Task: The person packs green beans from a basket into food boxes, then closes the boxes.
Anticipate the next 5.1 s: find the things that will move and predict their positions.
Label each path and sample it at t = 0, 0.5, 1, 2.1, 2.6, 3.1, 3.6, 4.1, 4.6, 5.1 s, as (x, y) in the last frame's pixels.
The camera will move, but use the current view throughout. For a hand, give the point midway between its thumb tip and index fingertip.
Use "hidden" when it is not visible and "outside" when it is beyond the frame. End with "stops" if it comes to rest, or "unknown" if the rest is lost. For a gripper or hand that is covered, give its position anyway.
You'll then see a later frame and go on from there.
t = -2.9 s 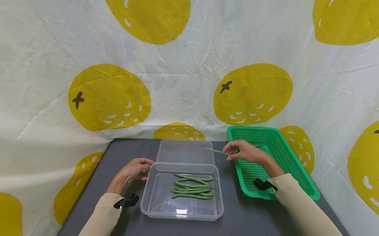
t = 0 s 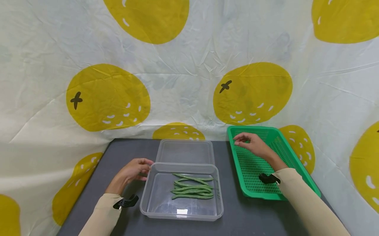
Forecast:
green bean: (249, 145) (249, 145) (249, 145) (249, 155) (249, 155) (248, 148) (247, 147) (242, 147) (228, 153) (212, 163)
right hand: (240, 142) (244, 144) (247, 147) (253, 154) (254, 155) (255, 150) (251, 148) (246, 149) (232, 155) (217, 166)

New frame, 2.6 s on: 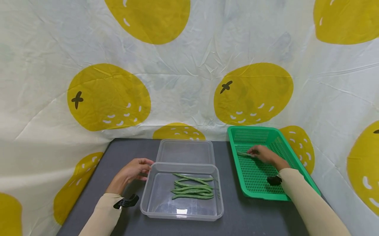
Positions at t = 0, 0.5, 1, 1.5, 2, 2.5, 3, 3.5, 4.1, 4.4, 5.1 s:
green bean: (249, 155) (249, 148) (248, 147) (243, 147) (229, 153) (213, 164) (201, 179) (194, 210) stops
left hand: (155, 167) (155, 167) (155, 166) (155, 167) (155, 167) (155, 166) (155, 166) (155, 166) (155, 166) (155, 165) (160, 148)
right hand: (254, 155) (255, 150) (251, 148) (246, 149) (233, 156) (217, 166) (203, 178) (201, 172) (204, 165) (207, 156) (221, 145)

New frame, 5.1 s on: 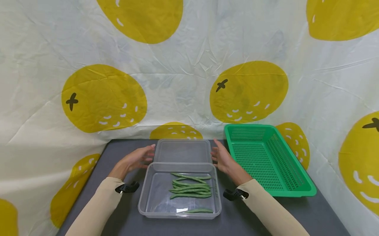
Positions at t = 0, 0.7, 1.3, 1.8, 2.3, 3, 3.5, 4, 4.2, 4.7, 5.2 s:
translucent plastic lid: (183, 153) (183, 153) (181, 147) (181, 139) (180, 138) (181, 153) (182, 162) (181, 177) (181, 181) (180, 187) (180, 187)
left hand: (157, 148) (155, 147) (150, 143) (150, 136) (150, 137) (151, 144) (152, 153) (151, 168) (150, 175) (146, 180) (151, 170)
right hand: (218, 145) (218, 148) (218, 143) (219, 137) (220, 138) (220, 144) (218, 144) (216, 158) (216, 162) (218, 168) (215, 167)

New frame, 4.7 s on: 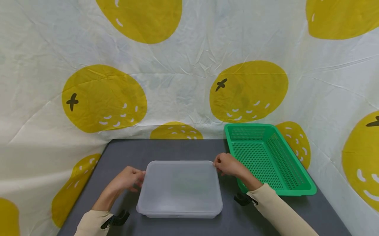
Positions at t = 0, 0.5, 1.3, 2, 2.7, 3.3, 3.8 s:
left hand: (146, 179) (151, 170) (152, 169) (149, 185) (149, 188) (156, 165) (164, 164)
right hand: (218, 167) (215, 166) (215, 165) (215, 169) (216, 178) (203, 165) (196, 166)

